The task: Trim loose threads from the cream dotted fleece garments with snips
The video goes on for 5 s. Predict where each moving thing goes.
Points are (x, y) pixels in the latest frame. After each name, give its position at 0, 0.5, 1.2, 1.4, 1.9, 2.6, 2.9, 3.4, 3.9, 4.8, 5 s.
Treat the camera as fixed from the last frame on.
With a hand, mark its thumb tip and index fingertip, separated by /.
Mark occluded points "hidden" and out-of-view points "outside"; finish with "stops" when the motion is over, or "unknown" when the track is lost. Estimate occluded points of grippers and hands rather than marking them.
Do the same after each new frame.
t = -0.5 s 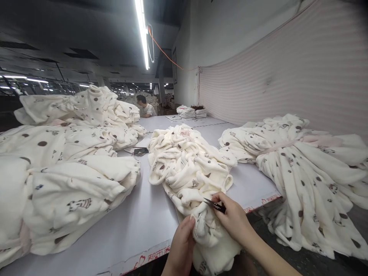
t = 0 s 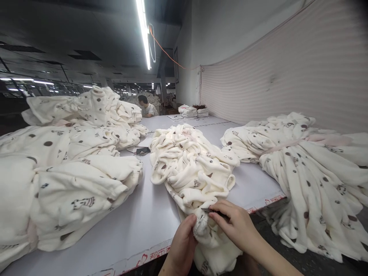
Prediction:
black thread snips: (216, 213) (219, 209) (213, 221) (225, 210) (226, 231) (206, 203) (200, 201) (202, 191) (199, 192) (201, 206) (200, 201)
cream dotted fleece garment: (200, 209) (201, 209) (204, 204) (206, 202) (202, 192) (189, 185) (186, 182) stops
left hand: (196, 213)/(204, 208) (196, 211)/(204, 205) (202, 204)/(209, 202) (205, 201)/(211, 199) (199, 175)/(199, 174) (193, 210)/(192, 207) (189, 208)/(189, 199) (188, 199)/(192, 197) (181, 193)/(187, 187) (179, 205)/(179, 206) (192, 212)/(191, 210)
right hand: (211, 212)/(207, 210) (214, 209)/(209, 207) (218, 222)/(212, 216) (221, 208)/(217, 205) (224, 236)/(218, 223) (206, 205)/(202, 205) (198, 202)/(195, 200) (205, 193)/(199, 191) (196, 192)/(193, 192) (194, 207)/(192, 208) (196, 202)/(193, 199)

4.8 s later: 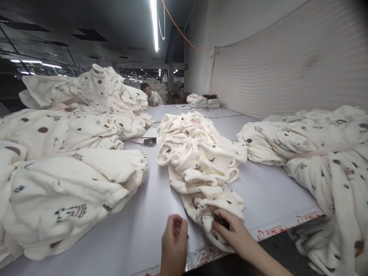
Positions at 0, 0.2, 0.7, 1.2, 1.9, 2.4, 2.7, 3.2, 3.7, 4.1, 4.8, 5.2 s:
black thread snips: (221, 222) (220, 217) (216, 219) (218, 205) (223, 214) (250, 196) (244, 202) (256, 194) (243, 190) (241, 200) (227, 196) (233, 206)
cream dotted fleece garment: (202, 192) (202, 191) (202, 191) (200, 188) (201, 190) (202, 181) (205, 175) (185, 175) (167, 181) stops
cream dotted fleece garment: hidden hidden hidden hidden hidden hidden hidden (223, 195) (220, 201) (217, 200) (213, 209) (215, 210)
left hand: (192, 218)/(191, 217) (209, 230)/(207, 225) (199, 225)/(197, 218) (193, 210)/(202, 204) (193, 208)/(203, 203) (183, 186)/(183, 179) (195, 184)/(182, 173) (166, 195)/(164, 192) (226, 231)/(222, 216) (202, 198)/(204, 193) (209, 206)/(209, 204) (209, 203)/(213, 203)
right hand: (211, 222)/(209, 223) (215, 218)/(211, 213) (216, 225)/(210, 216) (217, 207)/(213, 204) (215, 214)/(210, 208) (246, 198)/(243, 201) (239, 199)/(237, 198) (249, 193)/(246, 196) (239, 188)/(234, 192) (235, 199)/(231, 202) (229, 199)/(227, 197) (229, 204)/(223, 203)

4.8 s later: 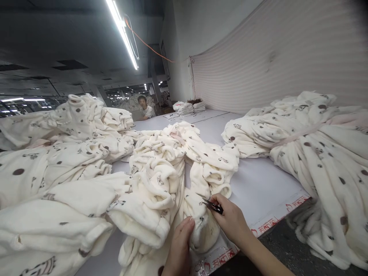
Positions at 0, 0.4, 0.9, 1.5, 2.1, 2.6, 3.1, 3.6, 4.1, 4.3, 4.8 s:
black thread snips: (212, 205) (216, 215) (217, 208) (221, 193) (211, 217) (213, 214) (208, 213) (216, 206) (237, 211) (219, 177) (236, 200)
cream dotted fleece garment: (199, 222) (199, 223) (201, 222) (202, 228) (199, 229) (198, 229) (194, 214) (196, 217) (199, 229) (204, 230) (179, 231)
cream dotted fleece garment: (212, 165) (212, 165) (212, 165) (212, 165) (212, 165) (212, 165) (212, 165) (212, 165) (212, 165) (206, 168) (222, 194)
left hand: (193, 220)/(195, 217) (192, 217)/(197, 215) (192, 212)/(186, 197) (201, 208)/(202, 216) (194, 206)/(196, 207) (193, 205)/(195, 204) (188, 194)/(193, 194) (194, 212)/(194, 200) (194, 234)/(196, 233) (196, 202)/(199, 207) unknown
right hand: (214, 207)/(212, 206) (212, 213)/(208, 213) (209, 211)/(209, 209) (218, 190)/(218, 195) (207, 221)/(204, 212) (210, 215)/(206, 212) (202, 217)/(202, 206) (209, 206)/(207, 207) (228, 209)/(230, 219) (214, 176)/(212, 174) (229, 196)/(225, 195)

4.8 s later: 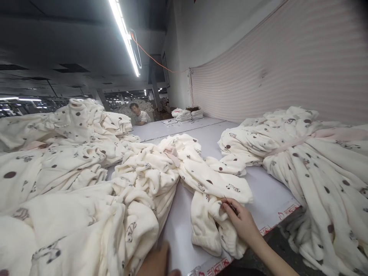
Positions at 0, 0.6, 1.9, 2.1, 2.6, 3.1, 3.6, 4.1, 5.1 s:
black thread snips: (231, 208) (222, 234) (224, 232) (227, 235) (235, 234) (239, 213) (267, 197) (250, 206) (249, 220)
cream dotted fleece garment: (175, 236) (139, 236) stops
cream dotted fleece garment: (217, 201) (219, 199) (219, 199) (219, 200) (220, 200) (219, 198) (204, 194) (211, 194) (212, 202)
right hand: (225, 204)/(220, 202) (219, 236)/(215, 223) (221, 233)/(216, 227) (221, 231)/(216, 228) (227, 232)/(220, 229) (231, 213)/(226, 212) (257, 195)/(253, 192) (243, 203)/(235, 200) (237, 214)/(234, 216)

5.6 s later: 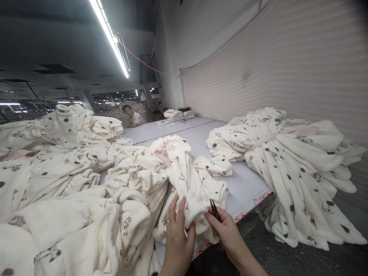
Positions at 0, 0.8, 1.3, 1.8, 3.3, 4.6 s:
black thread snips: (214, 211) (211, 203) (212, 214) (228, 205) (215, 211) (214, 212)
cream dotted fleece garment: (193, 195) (192, 195) (192, 195) (193, 194) (193, 189) (194, 188)
left hand: (192, 219)/(190, 200) (193, 219)/(193, 200) (194, 211)/(193, 199) (176, 212)/(179, 205) (198, 206)/(202, 201) (195, 201)/(194, 205)
right hand: (205, 212)/(203, 212) (206, 203)/(206, 204) (211, 214)/(208, 207) (221, 205)/(219, 202) (210, 208)/(206, 205) (209, 211)/(204, 202)

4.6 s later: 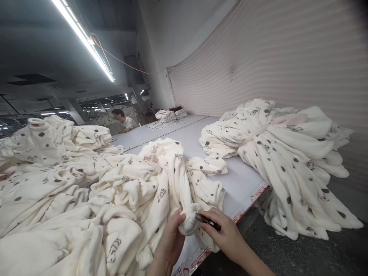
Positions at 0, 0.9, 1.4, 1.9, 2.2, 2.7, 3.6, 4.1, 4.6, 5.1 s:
black thread snips: (208, 222) (210, 220) (212, 216) (226, 217) (219, 219) (210, 218) (220, 222) (212, 227) (213, 226) (216, 225)
cream dotted fleece garment: (185, 196) (185, 196) (186, 199) (190, 200) (192, 200) (190, 201) stops
left hand: (186, 212)/(186, 217) (191, 213)/(192, 215) (193, 213)/(195, 215) (185, 234)/(187, 233) (201, 229)/(202, 228) (202, 227)/(195, 212) (197, 232)/(195, 218) (190, 233)/(187, 222) (191, 235)/(191, 224) (190, 236)/(193, 224)
right hand: (202, 222)/(196, 211) (202, 221)/(198, 212) (202, 215)/(198, 210) (221, 222)/(219, 219) (211, 218)/(209, 217) (203, 216)/(200, 215) (210, 221)/(209, 217) (212, 232)/(206, 220) (207, 229)/(204, 223) (210, 223)/(207, 225)

